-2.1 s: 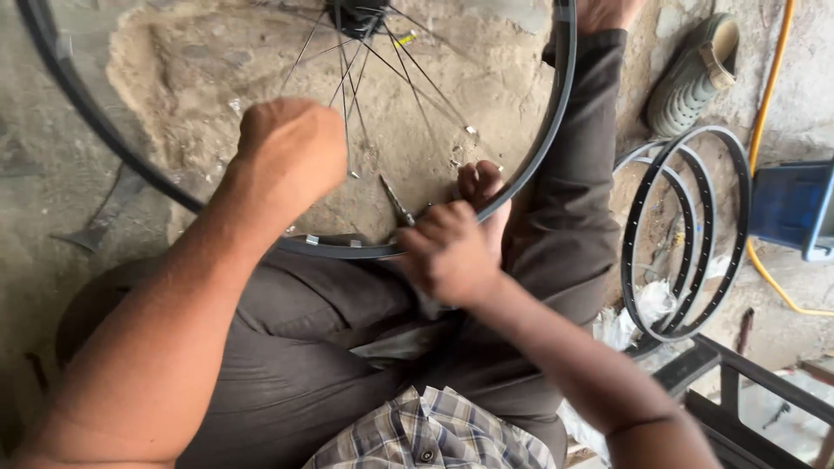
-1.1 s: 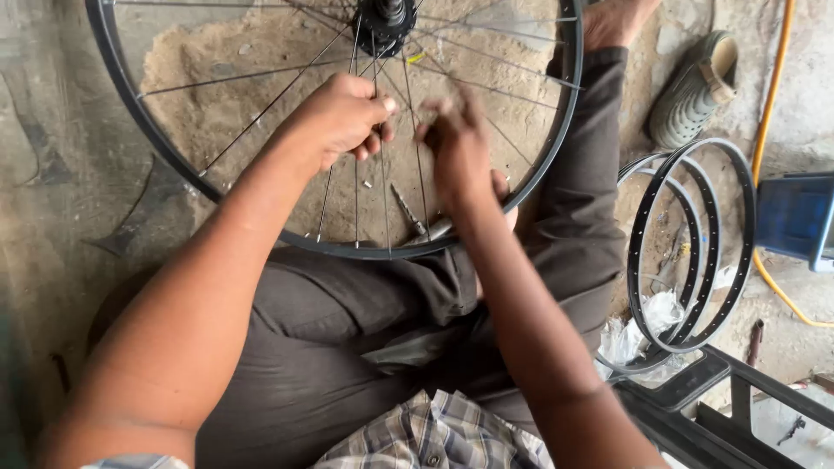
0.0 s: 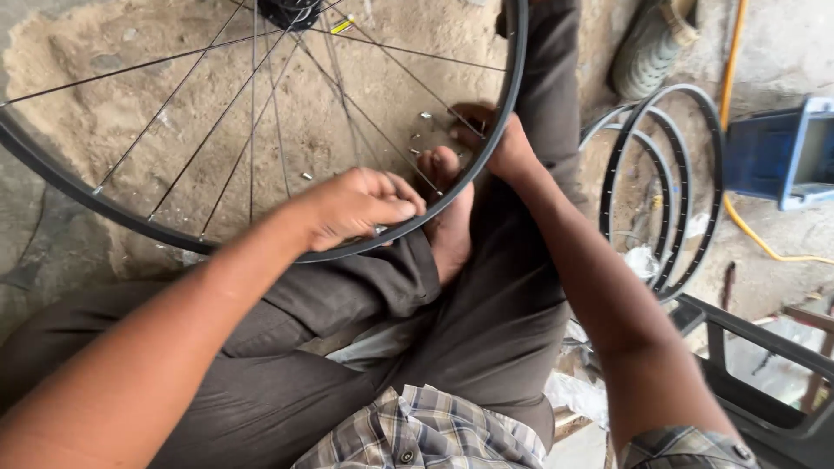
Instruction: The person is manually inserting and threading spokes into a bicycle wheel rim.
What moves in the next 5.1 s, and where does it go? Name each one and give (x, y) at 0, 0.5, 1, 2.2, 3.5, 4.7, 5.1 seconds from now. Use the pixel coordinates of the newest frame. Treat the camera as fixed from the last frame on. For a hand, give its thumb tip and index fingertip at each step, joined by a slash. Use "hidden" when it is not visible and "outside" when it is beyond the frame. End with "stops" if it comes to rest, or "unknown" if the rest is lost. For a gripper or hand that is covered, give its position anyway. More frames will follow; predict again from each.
black spoked bicycle wheel: (280, 52) (278, 103) (275, 97) (278, 109) (271, 106) (311, 119) (309, 114)
left hand: (408, 205)/(416, 206) (421, 194)/(422, 192) (416, 191)/(413, 188) (411, 196)/(408, 190) (413, 194)/(410, 190) (427, 160)/(423, 152) (434, 159)/(433, 150)
right hand: (457, 132)/(459, 111) (425, 129)/(424, 106) (464, 128)/(464, 120) (439, 224)/(447, 227) (450, 222)/(456, 217) (402, 192)/(385, 170) (382, 194)/(356, 163)

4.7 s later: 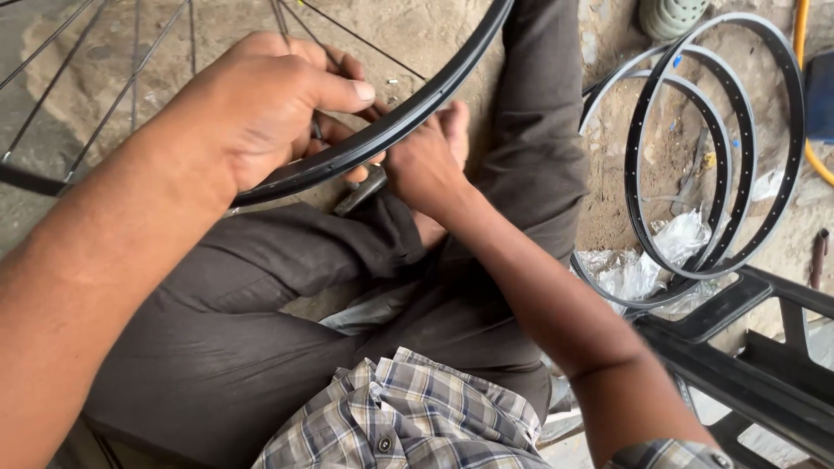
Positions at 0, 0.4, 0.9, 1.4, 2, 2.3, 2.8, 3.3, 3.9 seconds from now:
black spoked bicycle wheel: (208, 46) (200, 38) (201, 24) (231, 3) outside outside outside outside outside
left hand: (359, 86)/(360, 81) (364, 83)/(368, 75) (371, 84)/(369, 79) (379, 106)/(378, 100) (359, 135)/(358, 131) (345, 148)/(342, 141) (355, 157)/(347, 141) (363, 169)/(352, 151) (368, 174)/(359, 153)
right hand: (386, 149)/(363, 124) (372, 154)/(339, 124) (387, 151)/(373, 123) (424, 158)/(428, 155) (405, 172)/(409, 182) (409, 186)/(415, 196) (392, 185)/(394, 192) (386, 189)/(394, 196) (378, 196)/(387, 207)

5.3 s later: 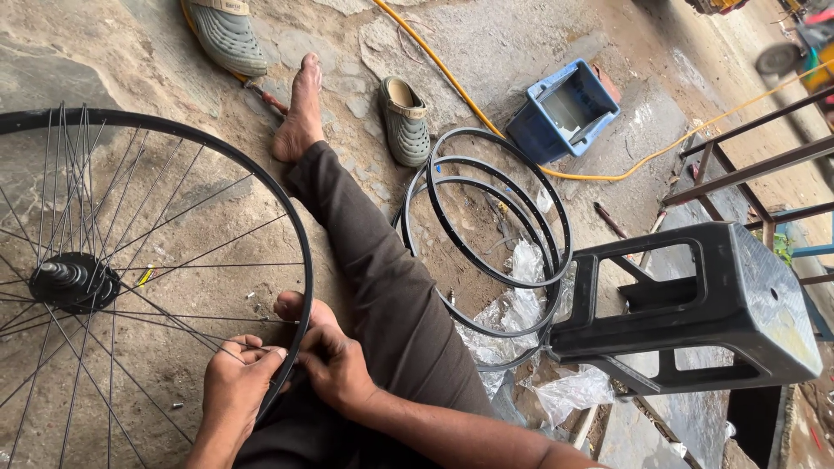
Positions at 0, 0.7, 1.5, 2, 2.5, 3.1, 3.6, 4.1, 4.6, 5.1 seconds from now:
black spoked bicycle wheel: (81, 284) (80, 287) (87, 275) (93, 282) (67, 272) (72, 282) (76, 266) (82, 271) stops
left hand: (280, 348)/(264, 340) (282, 348)/(262, 340) (286, 345)/(264, 335) (292, 344)/(266, 338) (281, 323)/(257, 320) (272, 338)/(252, 332) (275, 343)/(256, 340) (272, 343)/(248, 338) (270, 335)/(249, 332) (238, 380)/(226, 395)
right hand: (297, 356)/(306, 355) (293, 366)/(298, 366) (297, 354)/(303, 356) (303, 359)/(305, 356) (342, 234)/(342, 230) (262, 287)/(248, 276) (256, 289)/(255, 282) (263, 270)/(262, 260) (319, 321)/(315, 311) (308, 333)/(281, 307)

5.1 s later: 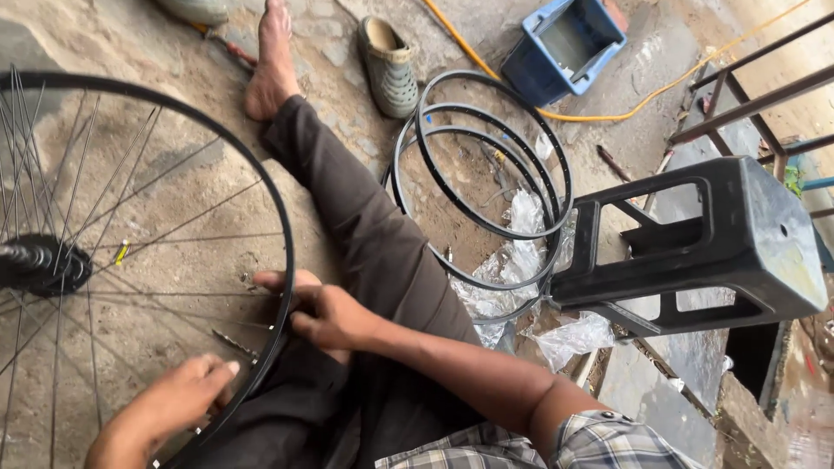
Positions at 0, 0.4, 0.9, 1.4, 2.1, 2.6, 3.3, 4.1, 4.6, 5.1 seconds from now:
black spoked bicycle wheel: (59, 267) (80, 264) (141, 301) (143, 306) (133, 292) (152, 176) (123, 235) (112, 244) (90, 250) (89, 238)
left hand: (234, 368)/(223, 382) (270, 313)/(277, 318) (275, 290)/(269, 294) (278, 290)/(272, 296) (282, 295)/(279, 301) (344, 283)/(335, 285) (318, 298)/(315, 307) (189, 274)/(193, 255) (294, 303)/(284, 316) (297, 296)/(292, 307)
right hand: (300, 320)/(271, 296) (335, 294)/(324, 291) (315, 314)/(315, 309) (309, 314)/(314, 310) (311, 314)/(317, 310) (324, 297)/(323, 295) (331, 303)/(329, 301) (315, 312)/(315, 313) (304, 315)/(305, 312) (310, 320)/(311, 312)

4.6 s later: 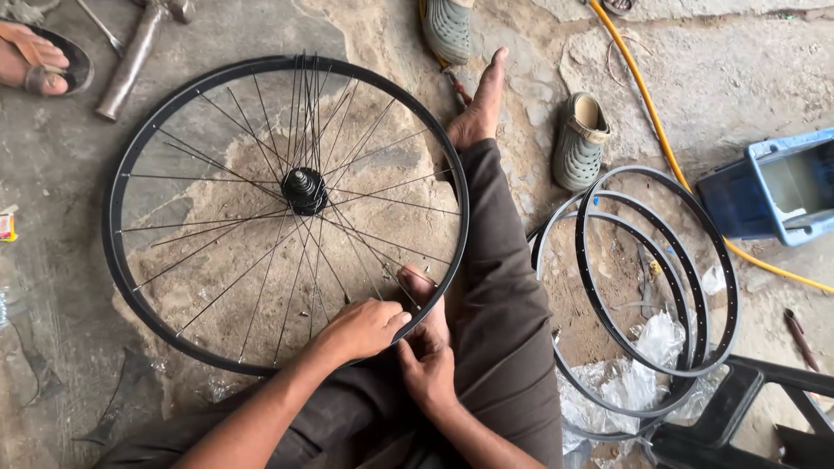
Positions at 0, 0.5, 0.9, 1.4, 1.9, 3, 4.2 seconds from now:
black spoked bicycle wheel: (293, 206) (297, 197) (293, 195) (291, 194) (284, 196) (276, 199) (275, 206)
left hand: (407, 316)/(392, 323) (415, 312)/(403, 319) (414, 309)/(403, 315) (401, 315)/(395, 320) (372, 325)/(371, 325) (317, 229)/(326, 234) (372, 273)/(380, 271)
right hand: (409, 332)/(410, 329) (412, 338)/(415, 331) (407, 340)/(413, 331) (408, 339)/(412, 337) (423, 305)/(414, 282) (335, 233)/(332, 239) (467, 251)/(465, 247)

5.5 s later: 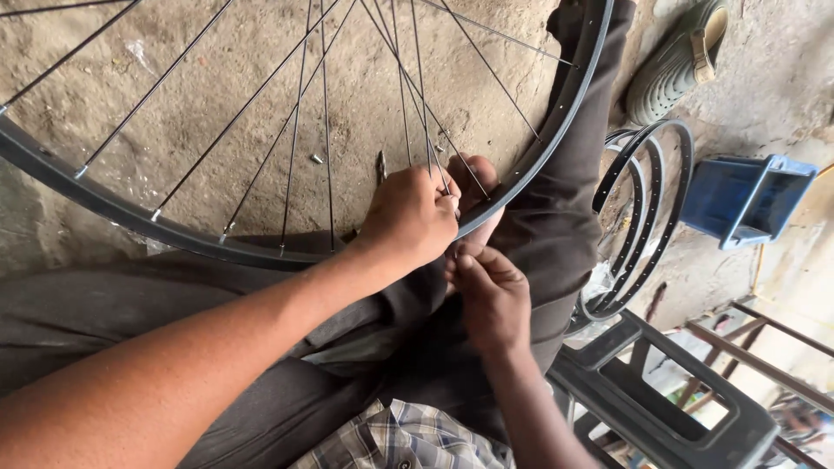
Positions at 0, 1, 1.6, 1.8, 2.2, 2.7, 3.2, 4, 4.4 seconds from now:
black spoked bicycle wheel: (306, 72) (302, 65) (300, 51) (304, 45) (330, 49) (333, 40) (334, 36) (310, 2) outside
left hand: (448, 199)/(451, 203) (450, 199)/(450, 204) (451, 206)/(441, 182) (460, 211)/(449, 185) (468, 214)/(455, 187) (457, 211)/(452, 185) (454, 205)/(446, 182) (457, 202)/(448, 178) (455, 204)/(443, 172)
right hand: (467, 257)/(460, 247) (466, 232)/(475, 233) (527, 212)/(530, 206) (527, 178)/(526, 165) (461, 154)/(454, 133) (471, 149)/(477, 130) (469, 165)/(487, 120) outside outside

